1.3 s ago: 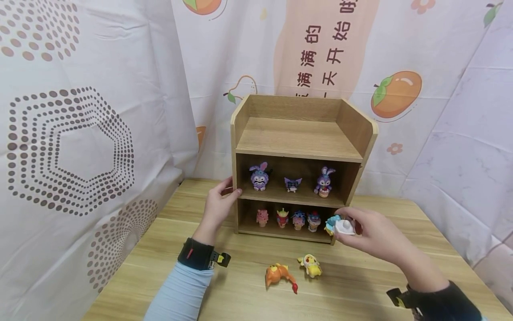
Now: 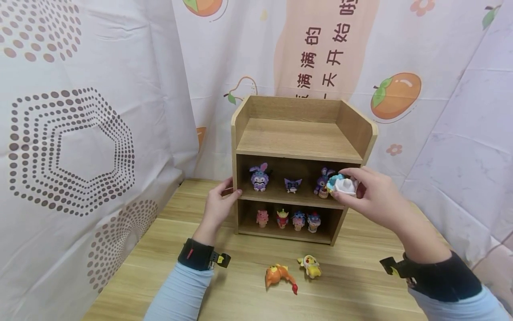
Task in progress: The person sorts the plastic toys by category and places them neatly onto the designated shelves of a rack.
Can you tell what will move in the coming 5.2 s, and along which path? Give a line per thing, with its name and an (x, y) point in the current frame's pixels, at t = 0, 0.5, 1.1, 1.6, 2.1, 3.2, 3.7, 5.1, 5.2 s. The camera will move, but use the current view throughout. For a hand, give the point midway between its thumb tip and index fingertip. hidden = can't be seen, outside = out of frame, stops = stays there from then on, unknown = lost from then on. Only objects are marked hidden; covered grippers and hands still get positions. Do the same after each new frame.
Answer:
yellow figurine with white and blue hood: (341, 185) (341, 169) (340, 149) (336, 137) (335, 132) (332, 135) stops
right hand: (344, 186) (344, 170) (342, 146) (339, 137) (340, 132) (336, 129) (335, 129) (342, 131) (344, 131)

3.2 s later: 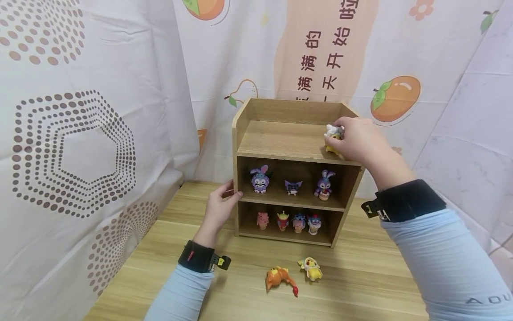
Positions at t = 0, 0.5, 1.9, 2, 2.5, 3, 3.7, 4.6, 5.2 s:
right hand: (336, 132) (335, 132) (342, 133) (344, 134) (349, 146) (340, 173) (331, 211) (322, 235) (314, 249)

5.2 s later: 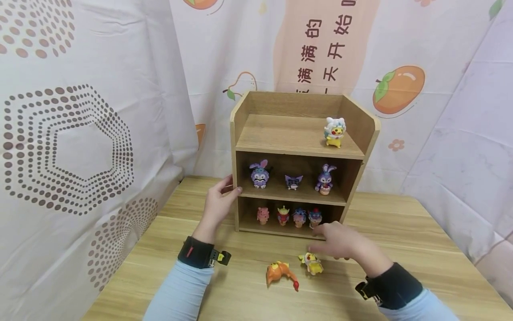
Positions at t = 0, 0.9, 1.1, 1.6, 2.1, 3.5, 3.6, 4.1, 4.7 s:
yellow figurine with pointy-eared white hood: (312, 263) (312, 263) (312, 263) (312, 263) (311, 263) (309, 259) (308, 257) (305, 246) (304, 232)
right hand: (315, 244) (310, 261) (311, 264) (310, 265) (308, 265) (311, 261) (310, 260) (306, 249) (303, 232)

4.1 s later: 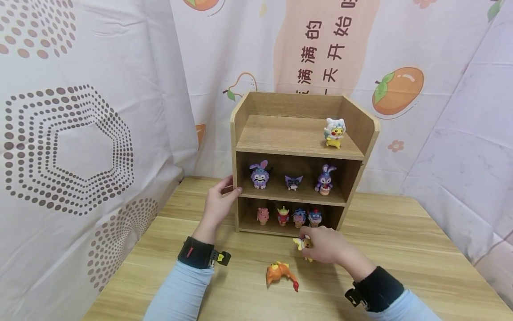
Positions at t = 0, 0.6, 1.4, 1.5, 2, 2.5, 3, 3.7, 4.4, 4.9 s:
yellow figurine with pointy-eared white hood: (305, 246) (304, 233) (303, 219) (303, 218) (304, 211) (305, 194) (307, 179) (309, 157) (310, 141) (305, 132)
right hand: (306, 249) (303, 232) (305, 221) (305, 220) (306, 212) (307, 196) (309, 180) (310, 157) (311, 139) (307, 130)

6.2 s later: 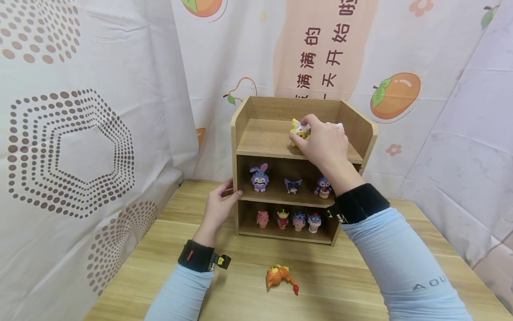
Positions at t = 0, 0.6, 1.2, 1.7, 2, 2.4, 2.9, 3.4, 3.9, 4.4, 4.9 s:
right hand: (304, 128) (304, 128) (304, 128) (305, 130) (306, 130) (307, 129) (315, 122) (324, 124) (317, 154) (302, 187) (293, 215)

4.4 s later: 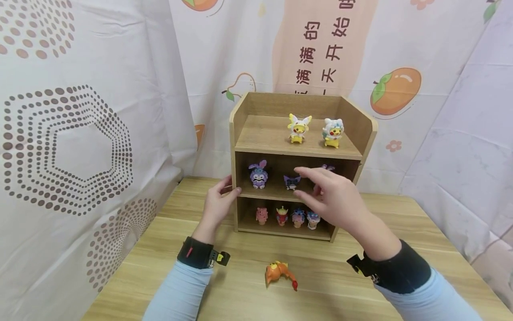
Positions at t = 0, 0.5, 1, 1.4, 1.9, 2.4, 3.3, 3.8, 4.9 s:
orange figurine with red-tipped tail: (278, 271) (278, 271) (278, 271) (278, 271) (278, 271) (278, 271) (279, 272) (279, 266) (279, 249)
right hand: (301, 184) (292, 212) (286, 242) (282, 255) (280, 267) (277, 275) (284, 276) (285, 271) (282, 255)

